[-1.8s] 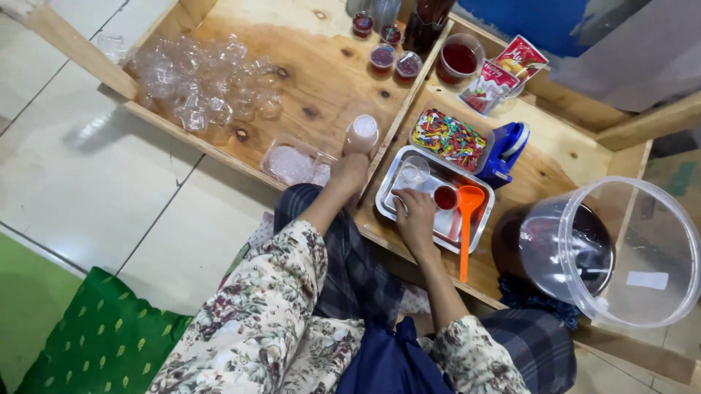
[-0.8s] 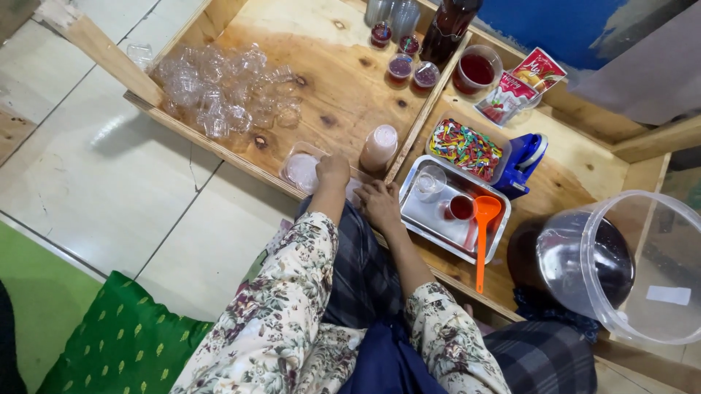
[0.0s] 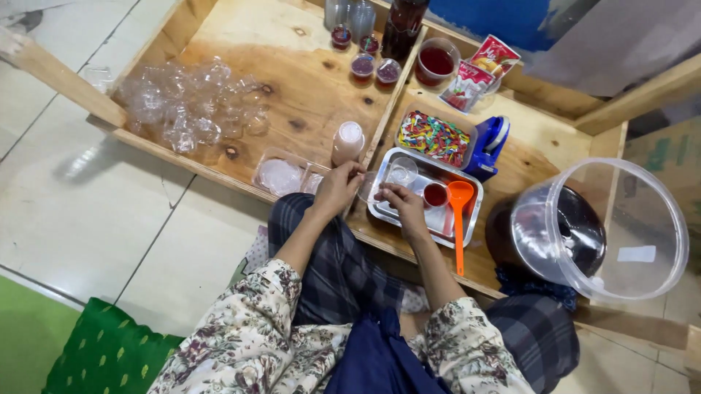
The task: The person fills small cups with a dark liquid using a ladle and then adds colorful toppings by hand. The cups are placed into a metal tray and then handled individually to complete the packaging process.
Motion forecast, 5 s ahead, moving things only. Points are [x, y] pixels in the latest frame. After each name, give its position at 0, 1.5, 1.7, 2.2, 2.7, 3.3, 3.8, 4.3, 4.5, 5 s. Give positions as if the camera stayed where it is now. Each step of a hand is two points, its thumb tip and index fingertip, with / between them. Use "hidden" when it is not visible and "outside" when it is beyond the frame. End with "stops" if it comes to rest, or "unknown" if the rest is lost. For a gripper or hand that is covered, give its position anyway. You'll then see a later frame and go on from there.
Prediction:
clear round plastic lid: [369, 187] [438, 190] [437, 190] [437, 191] [437, 194] [440, 194] hidden hidden hidden hidden
left hand: [360, 181]/[362, 173] [419, 200]/[425, 188] [418, 202]/[424, 189] [419, 205]/[429, 190] [421, 217]/[433, 203] [422, 208]/[430, 195] [434, 197]/[434, 196] [431, 200]/[442, 184] [432, 194]/[441, 185] [433, 193]/[443, 182]
right hand: [382, 191]/[381, 184] [434, 207]/[439, 191] [433, 207]/[436, 192] [436, 208]/[439, 193] [440, 218]/[436, 206] [445, 218]/[438, 207] [446, 218]/[440, 206] [443, 219]/[439, 209] [444, 216]/[442, 203] [447, 217]/[443, 199]

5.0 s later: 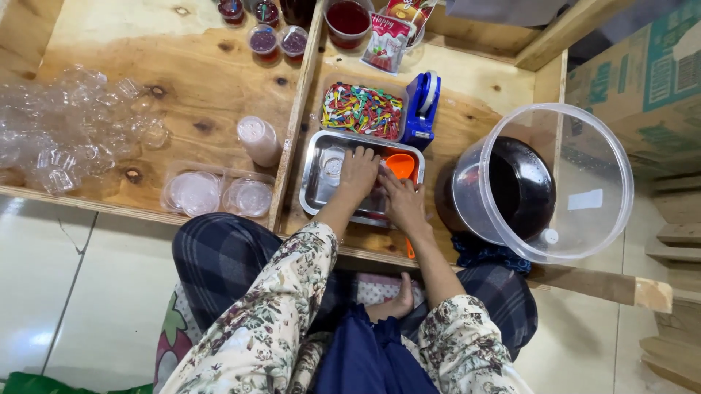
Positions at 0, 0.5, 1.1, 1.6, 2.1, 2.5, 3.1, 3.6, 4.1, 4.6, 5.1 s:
tiny colorful plastic spoon: hidden hidden [368, 136] [373, 157] hidden hidden hidden hidden hidden hidden hidden
left hand: [368, 172]/[377, 157] [350, 154]/[349, 128] [347, 156]/[347, 135] [348, 163]/[353, 141] [369, 192]/[365, 153] [371, 190]/[365, 155] [372, 196]/[365, 158] [368, 192]/[367, 161] [361, 188]/[360, 164] [363, 191]/[360, 166] [360, 192]/[356, 174]
right hand: [386, 196]/[379, 177] [377, 152]/[369, 133] [372, 141]/[365, 139] [378, 160]/[374, 157] [385, 180]/[373, 171] [397, 175]/[389, 166] [383, 178]/[387, 172] [373, 191]/[377, 166] stops

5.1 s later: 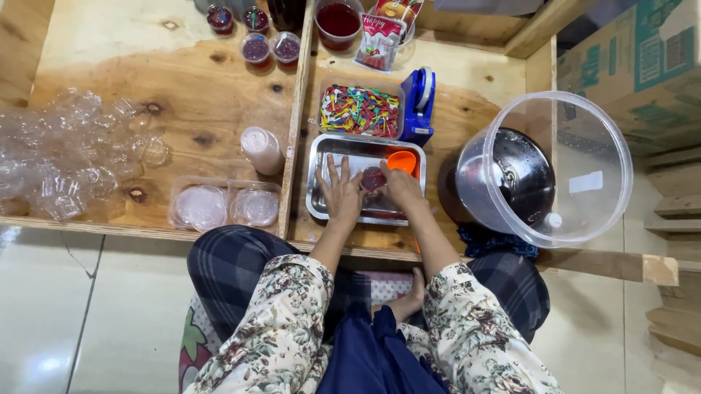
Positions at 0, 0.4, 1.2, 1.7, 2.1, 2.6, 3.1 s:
small cup of dark red liquid: [372, 181] [376, 177] [354, 113] [255, 73] [243, 82] [238, 75] [238, 70]
clear round plastic lid: [372, 177] [376, 174] [353, 108] [253, 69] [242, 79] [236, 73] [237, 67]
left hand: [366, 192]/[360, 174] [368, 187]/[360, 168] [345, 119]/[334, 107] [244, 79]/[236, 77] [237, 89]/[229, 87] [231, 83]/[222, 79] [232, 77]/[227, 73]
right hand: [381, 190]/[383, 167] [382, 181]/[385, 165] [366, 114]/[366, 102] [274, 77]/[272, 61] [270, 89]/[268, 65] [263, 91]/[269, 67] [262, 95]/[270, 68]

